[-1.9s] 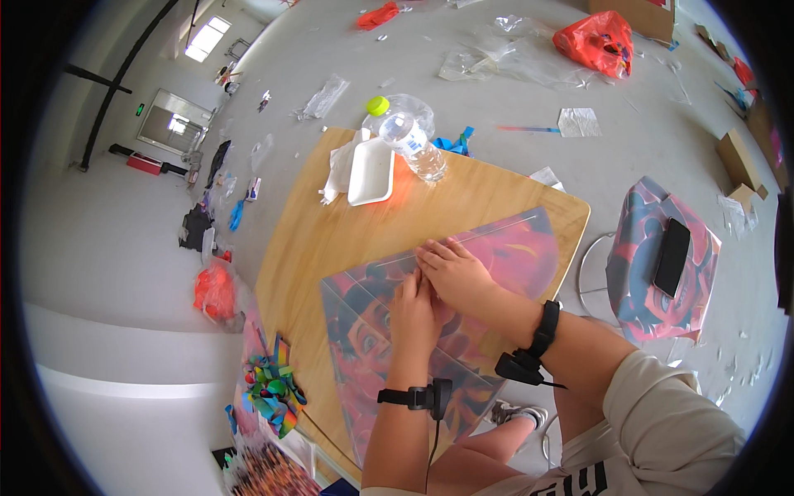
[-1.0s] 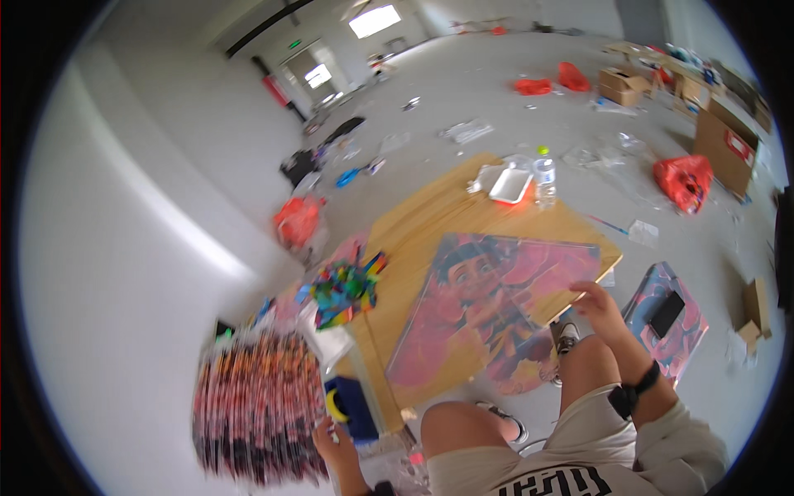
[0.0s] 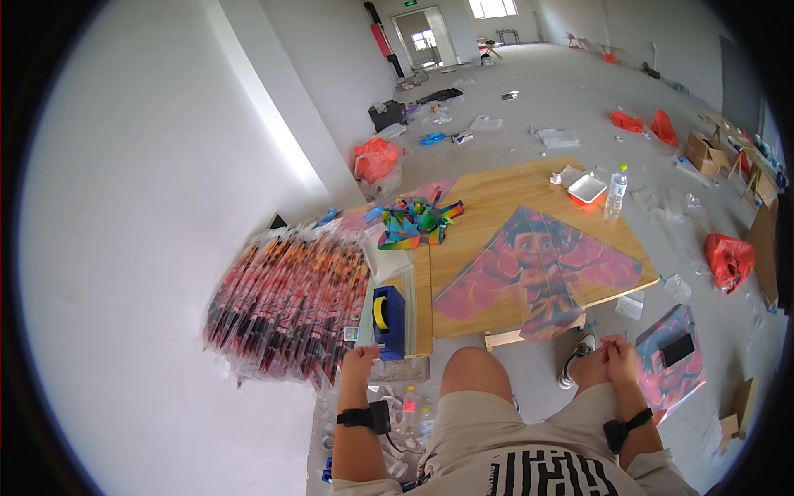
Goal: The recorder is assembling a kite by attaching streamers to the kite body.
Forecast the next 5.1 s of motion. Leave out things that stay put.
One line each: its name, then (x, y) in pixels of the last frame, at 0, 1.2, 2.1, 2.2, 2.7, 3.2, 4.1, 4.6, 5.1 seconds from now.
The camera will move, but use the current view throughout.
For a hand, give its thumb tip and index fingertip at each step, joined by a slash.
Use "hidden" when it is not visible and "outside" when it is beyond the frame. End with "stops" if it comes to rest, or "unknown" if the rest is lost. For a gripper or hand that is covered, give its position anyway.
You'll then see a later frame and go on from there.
piece of clear tape: (375, 352) (547, 354) (568, 303) (577, 291) (587, 234) (574, 237) (573, 242) (578, 237) hidden
left hand: (376, 345)/(377, 352) (540, 361)/(539, 346) (568, 311)/(565, 308) (575, 297)/(571, 295) (584, 239)/(581, 240) (568, 243)/(558, 235) (568, 243)/(558, 240) (564, 246)/(560, 244) (565, 258)/(569, 245)
right hand: (613, 346)/(605, 343) (554, 365)/(553, 349) (579, 306)/(580, 297) (586, 293)/(586, 287) (594, 234)/(594, 227) (579, 234)/(580, 227) (578, 237)/(580, 232) (582, 228)/(585, 227) (576, 252)/(578, 233)

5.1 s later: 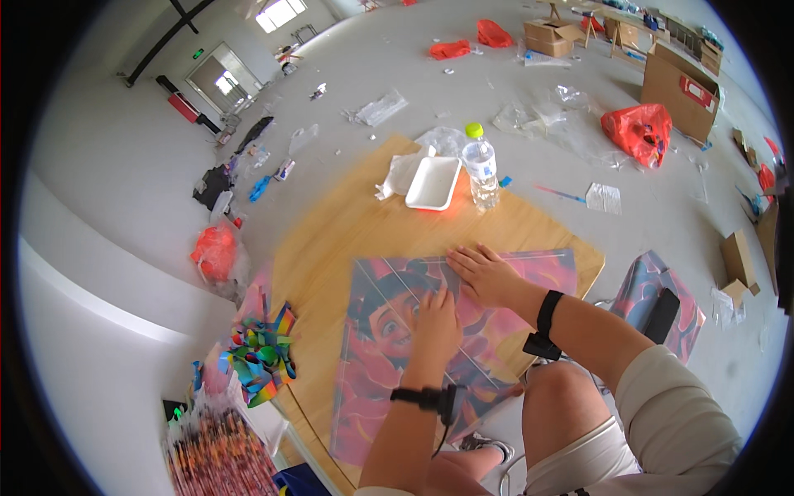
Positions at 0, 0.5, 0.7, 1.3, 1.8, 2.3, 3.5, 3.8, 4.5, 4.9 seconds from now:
cartoon-printed kite: (423, 337) (427, 347) (422, 341) (417, 329) (399, 314) (396, 306) (382, 311) stops
left hand: (453, 314)/(448, 290) (478, 425)/(465, 399) (486, 405)/(461, 382) (474, 384)/(444, 362) (448, 361)/(420, 340) (438, 349)/(411, 327) unknown
right hand: (463, 287)/(452, 259) (563, 344)/(536, 311) (621, 465)/(587, 470) unknown

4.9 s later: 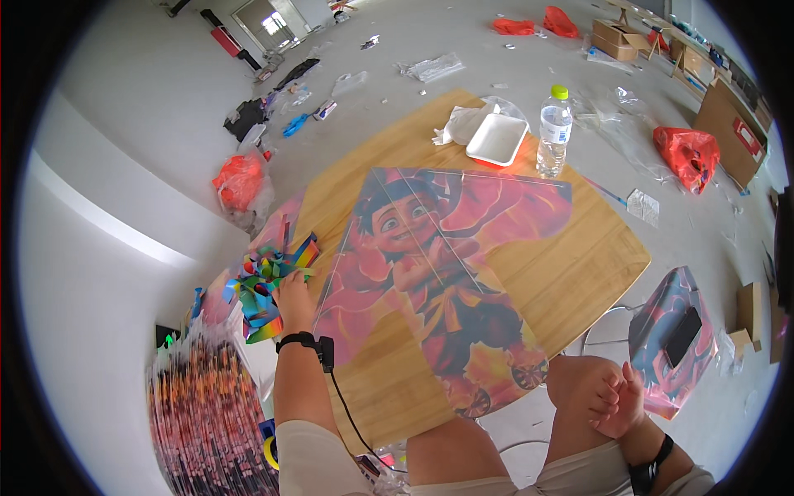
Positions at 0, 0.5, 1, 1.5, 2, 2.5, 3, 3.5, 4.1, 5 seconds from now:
rainbow streamer: hidden (304, 271) (276, 263) (276, 276) (283, 291) (278, 293) (237, 290) (191, 337) outside outside
left hand: (304, 288)/(303, 274) (298, 280)/(294, 273) (271, 276)/(270, 275) (265, 285)/(267, 287) (280, 296)/(270, 291) (275, 291)/(268, 289) (209, 285)/(212, 289) (147, 313)/(153, 316) outside outside
right hand: (627, 363)/(616, 381) (624, 366)/(611, 382) (618, 365)/(603, 384) (618, 364)/(602, 384) (616, 364)/(600, 384) (618, 365)/(600, 384) (609, 365)/(594, 386) (612, 370)/(600, 388) (551, 470)/(541, 463) outside

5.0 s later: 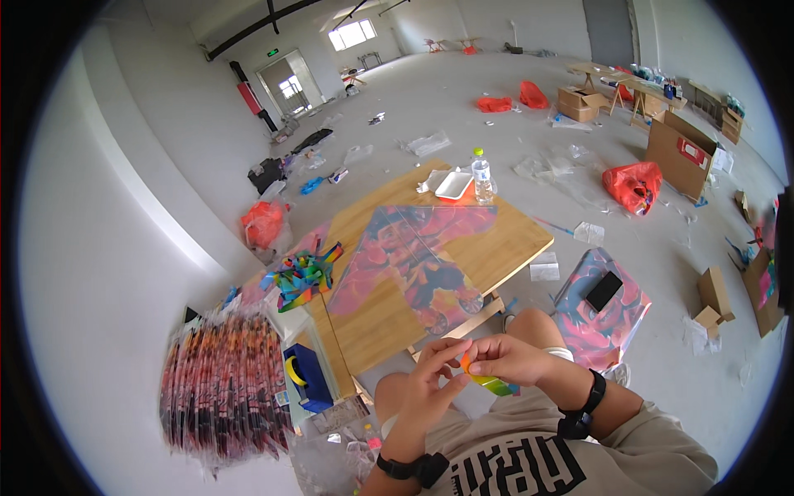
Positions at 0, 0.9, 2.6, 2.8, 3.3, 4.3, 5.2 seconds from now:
rainbow streamer: (491, 383) (443, 391) (479, 382) (481, 383) (479, 371) (449, 399) (461, 399)
piece of clear tape: hidden hidden (307, 405) (313, 413) (320, 422) (399, 365) (407, 358)
left hand: (469, 375)/(467, 345) (427, 363)/(423, 358) (301, 406)/(306, 411) (309, 411)/(313, 417) (329, 419)/(327, 418) (411, 374)/(400, 363) (414, 375)/(402, 350)
right hand: (469, 368)/(464, 369) (436, 369)/(436, 364) (483, 354)/(485, 354) (483, 355)/(485, 354) (482, 361)/(484, 358) (447, 392)/(443, 386) (449, 376)/(450, 375)

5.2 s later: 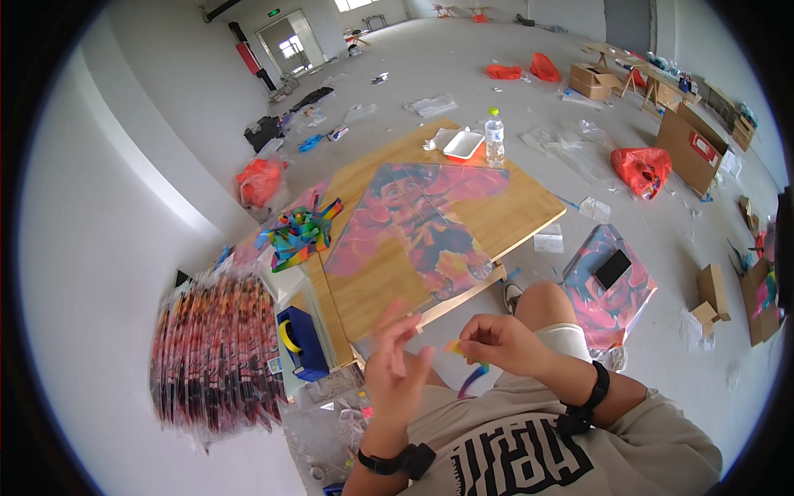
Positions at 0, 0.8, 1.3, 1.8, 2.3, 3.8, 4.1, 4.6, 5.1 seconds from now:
rainbow streamer: (474, 374) (483, 365) (480, 362) (482, 364) (481, 363) (444, 350) (437, 343) (400, 318) (381, 306)
piece of clear tape: (419, 329) (438, 331) (434, 330) (433, 331) (430, 331) (437, 340) (418, 319) (388, 287) (359, 255)
left hand: (426, 348)/(414, 319) (403, 339)/(430, 328) (398, 338)/(425, 327) (397, 337)/(422, 326) (398, 336)/(421, 326) (434, 338)/(431, 328) (423, 330)/(421, 327) (404, 311)/(405, 311) (392, 326)/(402, 324)
right hand: (461, 349)/(462, 348) (460, 346)/(461, 346) (460, 345)/(462, 348) (461, 346)/(461, 347) (461, 347)/(460, 348) (446, 345)/(445, 337) (423, 318)/(421, 310) (387, 286)/(389, 281) (361, 266)/(363, 263)

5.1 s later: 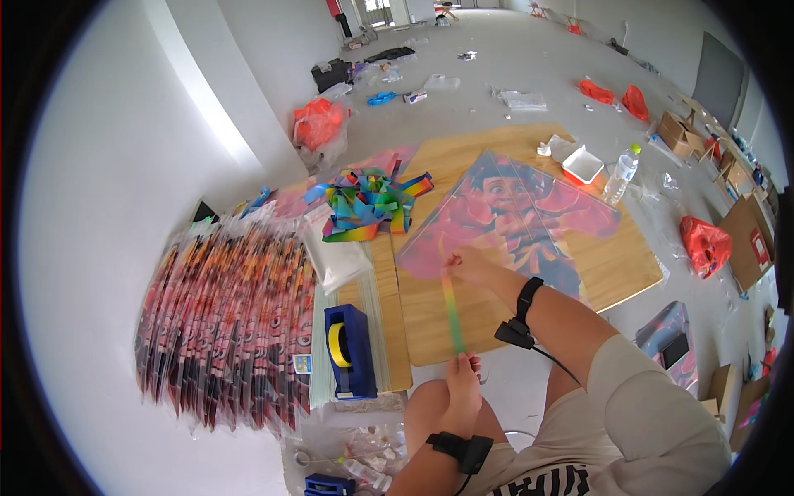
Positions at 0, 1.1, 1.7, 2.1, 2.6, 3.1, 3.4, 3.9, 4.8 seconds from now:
left hand: (461, 354)/(473, 354) (453, 361)/(455, 364) (447, 359)/(452, 365) (448, 359)/(454, 367) (447, 358)/(452, 365) (447, 357)/(455, 365) (446, 357)/(455, 365) (446, 358)/(454, 364) (460, 371)/(440, 362)

